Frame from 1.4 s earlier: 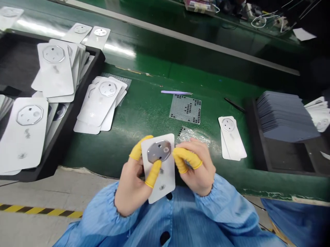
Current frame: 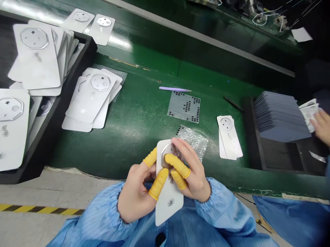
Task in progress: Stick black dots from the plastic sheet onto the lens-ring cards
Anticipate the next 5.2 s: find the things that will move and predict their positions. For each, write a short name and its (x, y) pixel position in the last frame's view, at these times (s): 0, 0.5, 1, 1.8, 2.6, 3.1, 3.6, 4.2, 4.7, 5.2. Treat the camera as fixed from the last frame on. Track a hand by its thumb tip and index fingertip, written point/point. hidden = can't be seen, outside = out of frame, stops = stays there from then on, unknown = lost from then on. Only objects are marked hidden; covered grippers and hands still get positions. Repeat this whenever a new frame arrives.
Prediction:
clear plastic sheet with black dots: (193, 140) (193, 140) (193, 140) (193, 140) (184, 142) (184, 153) (187, 155) (183, 155) (199, 143) (199, 143)
white lens-ring card: (169, 181) (167, 173) (166, 165) (168, 161) (233, 141) stops
white lens-ring card: (102, 29) (102, 29) (102, 29) (102, 29) (102, 29) (102, 29) (102, 29) (102, 29) (141, 24) (145, 19)
left hand: (170, 180)/(174, 164) (171, 160)/(169, 152) (174, 156)/(173, 152) (174, 152)/(171, 146) (171, 152)/(170, 146) (181, 160)/(177, 155) (181, 161)/(176, 151) (171, 160)/(180, 156) (157, 35)/(151, 29) (157, 28)/(153, 29)
right hand: (172, 175)/(164, 158) (174, 155)/(183, 129) (170, 156)/(179, 128) (174, 154)/(182, 130) (183, 154)/(178, 146) (178, 150)/(174, 146) (179, 151)/(176, 148) (179, 146)/(175, 143) (187, 148)/(183, 143) (196, 143)/(193, 139)

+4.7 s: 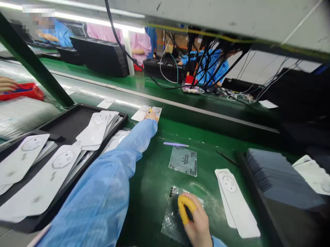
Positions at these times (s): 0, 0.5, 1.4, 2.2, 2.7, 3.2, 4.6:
clear plastic sheet with black dots: (178, 214) (178, 214) (178, 214) (178, 214) (178, 214) (182, 209) (177, 208)
white lens-ring card: (155, 113) (158, 113) (178, 217) (174, 211) (172, 210) (138, 192) (155, 206)
left hand: (164, 115)/(161, 112) (164, 114)/(162, 113) (173, 232)/(171, 211) (171, 230)/(178, 214) (169, 237)/(172, 224) (144, 195)/(142, 178) (156, 216)/(155, 189)
right hand: (184, 205)/(180, 198) (192, 199)/(188, 194) (184, 220)/(186, 204) (182, 231)/(178, 208) (178, 237)/(174, 209) (178, 213)/(177, 198) (174, 200)/(170, 194)

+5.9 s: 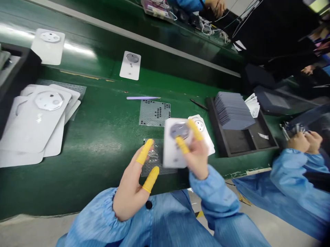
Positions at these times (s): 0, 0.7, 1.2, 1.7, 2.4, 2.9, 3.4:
clear plastic sheet with black dots: (157, 157) (158, 152) (154, 162) (156, 168) (155, 159) stops
white lens-ring card: (177, 143) (207, 137) stops
white lens-ring card: (130, 65) (130, 65) (130, 65) (130, 65) (130, 65) (150, 61) (139, 54)
left hand: (153, 169)/(151, 143) (139, 165)/(141, 159) (140, 170)/(148, 166) (144, 169)/(152, 165) (129, 106)/(130, 116) (157, 67)/(152, 63) (149, 62)/(145, 60)
right hand: (179, 139)/(190, 120) (152, 164)/(143, 158) (145, 167)/(137, 164) (147, 166)/(140, 161) (153, 151)/(147, 148) (156, 151)/(152, 150) (159, 147)/(155, 146)

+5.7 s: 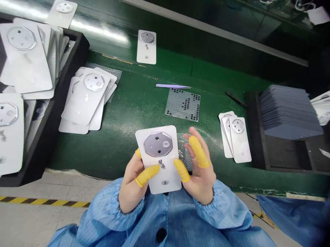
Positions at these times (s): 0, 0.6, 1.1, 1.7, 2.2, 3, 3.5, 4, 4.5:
clear plastic sheet with black dots: (184, 151) (184, 151) (176, 151) (181, 149) (182, 146) stops
white lens-ring card: (160, 159) (153, 160) (155, 166) (156, 170) (154, 168) (147, 166) (153, 165) (154, 156) (155, 168)
left hand: (161, 163)/(159, 147) (158, 156)/(158, 153) unknown
right hand: (177, 161)/(188, 139) (170, 163)/(176, 144) (180, 160)/(175, 152) (171, 154)/(163, 150) (168, 151)/(164, 147) (169, 153)/(162, 153) (164, 173)/(155, 164) (157, 177)/(154, 154) (160, 175)/(153, 155)

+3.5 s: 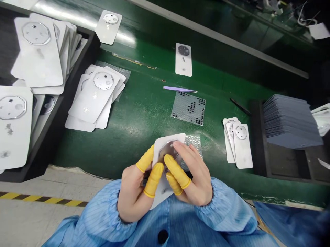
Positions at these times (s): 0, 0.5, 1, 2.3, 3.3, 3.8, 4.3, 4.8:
clear plastic sheet with black dots: (192, 145) (192, 145) (192, 145) (192, 145) (192, 145) (184, 152) (187, 151) (184, 153)
white lens-ring card: (165, 168) (165, 160) (167, 172) (184, 165) (225, 153) (245, 146) stops
white lens-ring card: (184, 60) (184, 60) (184, 60) (184, 60) (209, 65) (107, 123) (163, 156) (162, 155)
left hand: (159, 170)/(167, 151) (156, 171)/(169, 162) (159, 172)/(169, 158) (179, 160)/(180, 151) (151, 147)/(152, 138) (136, 135)/(111, 113) (175, 159)/(177, 158) (166, 157)/(171, 157)
right hand: (172, 176)/(164, 166) (164, 179)/(163, 156) (168, 178)/(163, 158) (192, 156)/(202, 134) (206, 78)/(214, 67) (166, 159)/(169, 139) (173, 164)/(176, 149) (173, 152)/(169, 149)

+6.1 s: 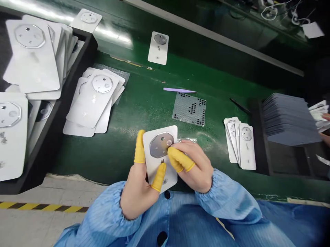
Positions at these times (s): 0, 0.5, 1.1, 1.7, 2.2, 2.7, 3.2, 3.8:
clear plastic sheet with black dots: (186, 143) (186, 143) (186, 143) (186, 143) (186, 143) (180, 155) (189, 155) (183, 153)
white lens-ring card: (161, 159) (164, 155) (164, 163) (166, 168) (164, 168) (162, 172) (160, 176) (159, 173)
right hand: (176, 155)/(171, 152) (174, 169)/(168, 157) (176, 176)/(168, 159) (178, 160)/(181, 144) (176, 161)/(179, 147) (179, 158)/(176, 147) (180, 165)/(175, 158) (173, 157)/(167, 153)

